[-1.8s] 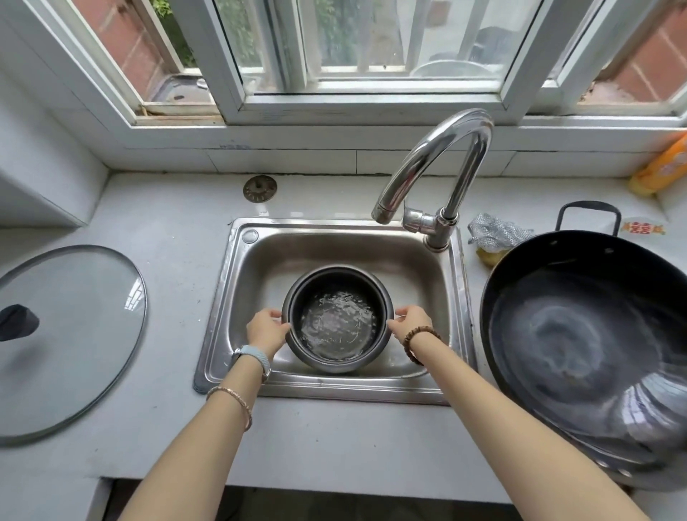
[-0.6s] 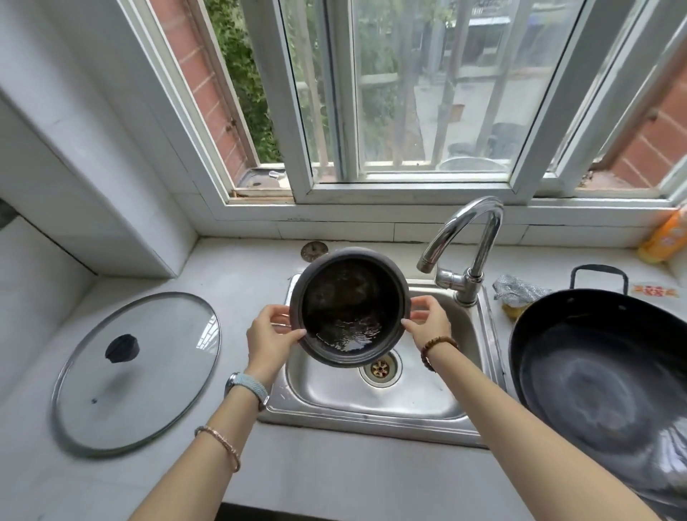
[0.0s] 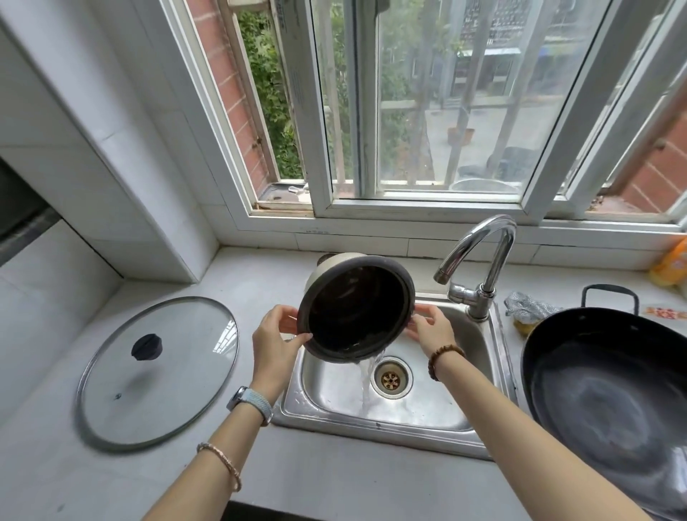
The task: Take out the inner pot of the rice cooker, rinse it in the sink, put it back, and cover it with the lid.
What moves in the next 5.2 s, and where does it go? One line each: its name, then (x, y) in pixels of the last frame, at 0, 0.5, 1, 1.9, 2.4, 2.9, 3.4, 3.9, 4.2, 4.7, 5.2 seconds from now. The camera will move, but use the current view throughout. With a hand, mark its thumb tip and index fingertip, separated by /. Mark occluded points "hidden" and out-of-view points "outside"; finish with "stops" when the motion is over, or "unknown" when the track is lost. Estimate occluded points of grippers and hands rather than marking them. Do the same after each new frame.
dark inner pot with pale gold outside: (355, 306) (347, 290) (335, 257) (340, 245) (342, 244) (339, 236) (346, 260) (348, 249) (354, 273) (337, 320) (338, 374)
left hand: (311, 336)/(302, 321) (295, 328)/(286, 313) (276, 301)/(265, 289) (269, 296)/(257, 283) (271, 295)/(260, 283) (265, 285)/(251, 273) (273, 305)/(261, 293) (272, 304)/(258, 292) (284, 319)/(271, 305) (265, 337)/(259, 306) (258, 362)/(265, 343)
right hand: (413, 320)/(409, 311) (405, 304)/(404, 295) (399, 275)/(402, 262) (411, 269)/(424, 265) (419, 263)/(429, 262) (419, 263)/(429, 260) (424, 285)/(432, 283) (435, 275)/(446, 274) (436, 292)/(444, 289) (411, 292)/(417, 293) (434, 356)/(418, 372)

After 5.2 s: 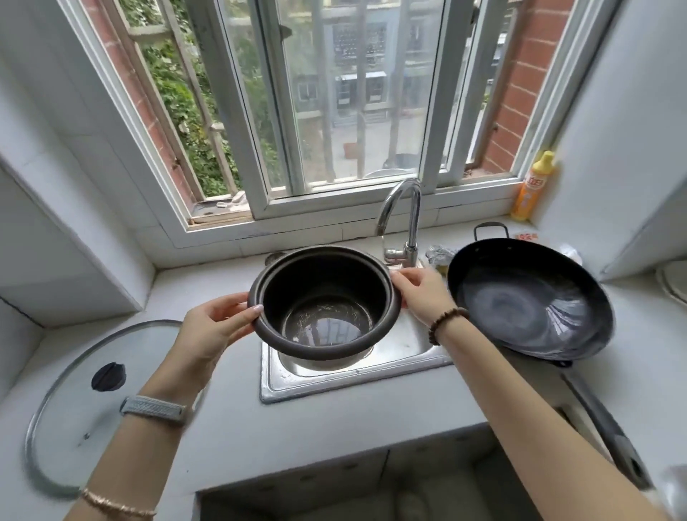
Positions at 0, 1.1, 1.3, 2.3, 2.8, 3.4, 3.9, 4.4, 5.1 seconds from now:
dark inner pot with pale gold outside: (325, 303) outside outside outside outside outside outside outside outside
steel lid with purple knob: (676, 281) (676, 281) (676, 281) (676, 281) (676, 281) (676, 281) (676, 281) (676, 281) outside
left hand: (259, 311)/(261, 296) outside outside outside outside outside outside outside outside
right hand: (390, 271)/(382, 284) outside outside outside outside outside outside outside outside

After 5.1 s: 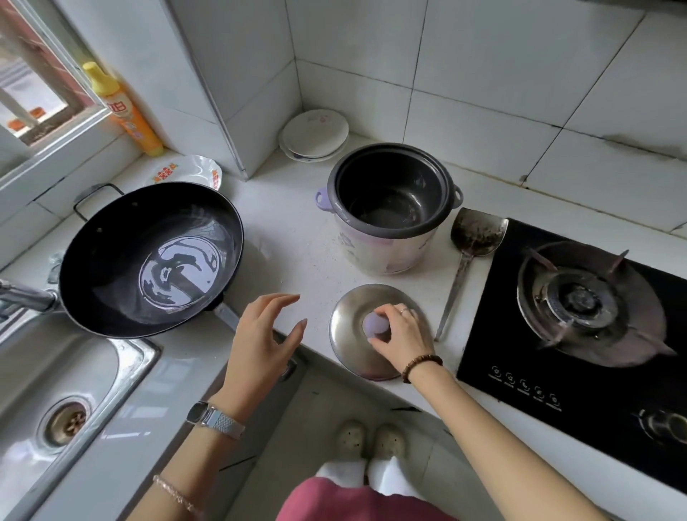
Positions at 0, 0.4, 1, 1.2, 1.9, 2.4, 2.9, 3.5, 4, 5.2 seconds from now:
dark inner pot with pale gold outside: (391, 190) (391, 190) (391, 190) (391, 190) (391, 190) (391, 190) (391, 190) (391, 190) (391, 190) (414, 193)
steel lid with purple knob: (378, 331) (379, 332) (378, 263) (383, 225) (395, 184) (390, 188) (389, 189) (390, 192) (390, 192) (417, 184)
white and purple rice cooker body: (388, 234) (388, 234) (388, 234) (388, 234) (388, 234) (388, 234) (388, 234) (388, 234) (394, 209) (411, 235)
left hand: (304, 323)/(298, 299) (298, 319)/(292, 296) (268, 229)/(263, 203) (270, 201)/(266, 175) (299, 183)/(299, 160) (301, 191)/(300, 169) (309, 187)/(309, 168) (306, 187)/(307, 191) (318, 185)/(325, 208) (319, 158)/(322, 193)
right hand: (372, 336)/(377, 315) (373, 331)/(375, 315) (382, 255)/(386, 224) (387, 214)/(392, 181) (392, 162)/(400, 146) (389, 170)/(394, 153) (391, 172)/(394, 154) (463, 178)/(466, 177) (463, 180)/(456, 205) (522, 180)/(505, 215)

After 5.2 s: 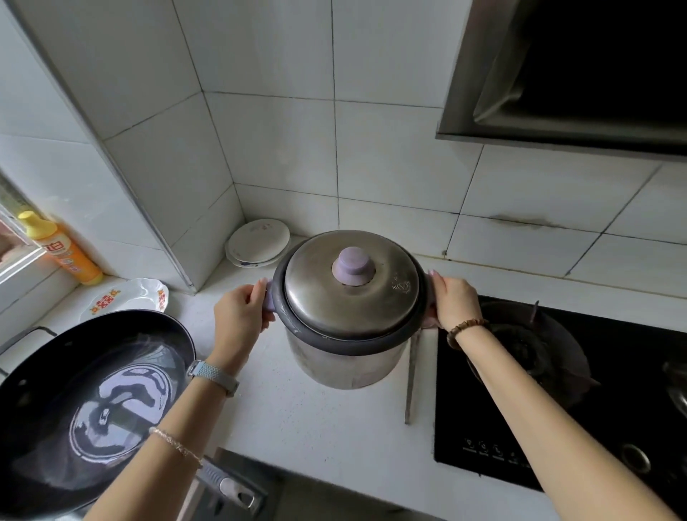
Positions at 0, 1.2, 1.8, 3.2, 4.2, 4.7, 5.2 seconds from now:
dark inner pot with pale gold outside: (350, 294) outside hidden hidden outside outside outside
steel lid with purple knob: (351, 284) outside outside hidden outside outside outside
white and purple rice cooker body: (349, 344) outside outside hidden outside outside outside
left hand: (261, 277)/(269, 307) (644, 370)/(628, 419) outside outside outside outside outside
right hand: (433, 267)/(429, 294) outside unknown

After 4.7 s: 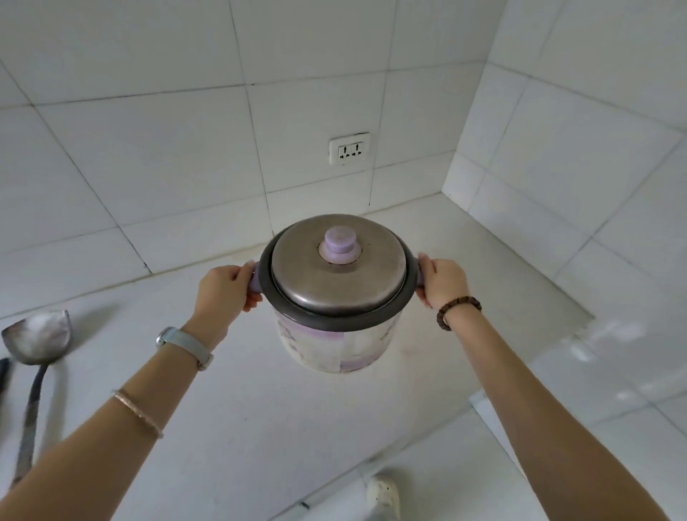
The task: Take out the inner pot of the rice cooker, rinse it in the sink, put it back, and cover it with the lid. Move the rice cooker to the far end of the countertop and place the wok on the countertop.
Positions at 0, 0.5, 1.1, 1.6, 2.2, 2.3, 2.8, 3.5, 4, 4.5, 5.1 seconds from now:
dark inner pot with pale gold outside: (338, 274) (380, 219) (375, 208) (375, 206) (375, 206) (375, 206) (375, 206) hidden hidden hidden hidden
steel lid with purple knob: (339, 263) (380, 211) (375, 202) (374, 200) (374, 200) (374, 200) (374, 200) hidden hidden hidden hidden
white and purple rice cooker body: (338, 328) (378, 261) (373, 243) (374, 241) (381, 235) (381, 235) (381, 235) hidden hidden hidden hidden
left hand: (249, 262)/(258, 290) (300, 230)/(314, 239) (314, 223)/(323, 231) (317, 221)/(320, 228) (280, 286)/(274, 274) (267, 307)/(260, 292) (237, 476)/(209, 459) unknown
right hand: (426, 249)/(419, 288) (430, 210)/(429, 228) (416, 205)/(407, 214) (416, 200)/(410, 215) (393, 243)/(392, 231) (385, 265)/(380, 250) (353, 328)/(335, 303) outside unknown

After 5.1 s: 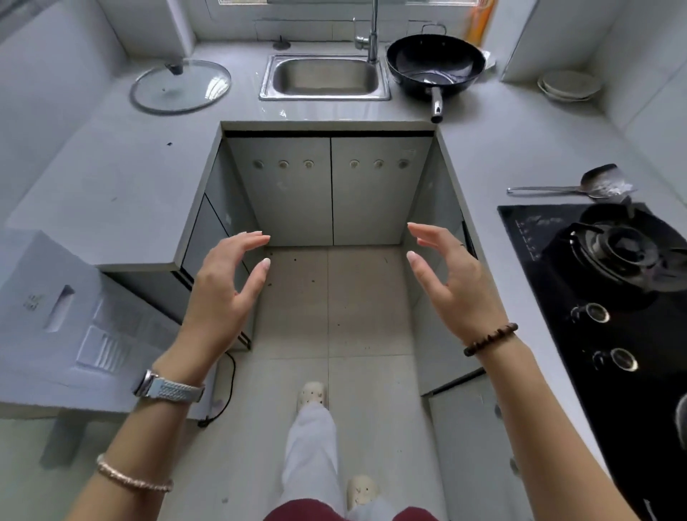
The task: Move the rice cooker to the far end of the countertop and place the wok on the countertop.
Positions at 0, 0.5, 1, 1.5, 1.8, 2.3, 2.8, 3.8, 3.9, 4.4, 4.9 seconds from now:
black wok with long handle: (436, 62) (436, 62) (436, 62) (436, 62) (436, 62) (431, 65) (430, 63) (499, 30) (496, 29) (474, 11) outside
left hand: (264, 262)/(267, 239) (274, 125)/(280, 107) (350, 72)/(355, 61) (404, 46)/(410, 43) (419, 69)/(422, 73) (441, 94)/(442, 104) (440, 99)/(435, 96) (465, 86)/(456, 80) (464, 87)/(454, 81) (450, 64)/(440, 60) (449, 32)/(440, 36)
right hand: (411, 256)/(410, 227) (371, 130)/(375, 110) (424, 73)/(430, 60) (452, 52)/(456, 46) (444, 78)/(453, 78) (425, 102)/(430, 105) (419, 101)/(418, 102) (434, 89)/(429, 92) (431, 91)/(427, 95) (422, 72)/(421, 82) (427, 48)/(431, 55)

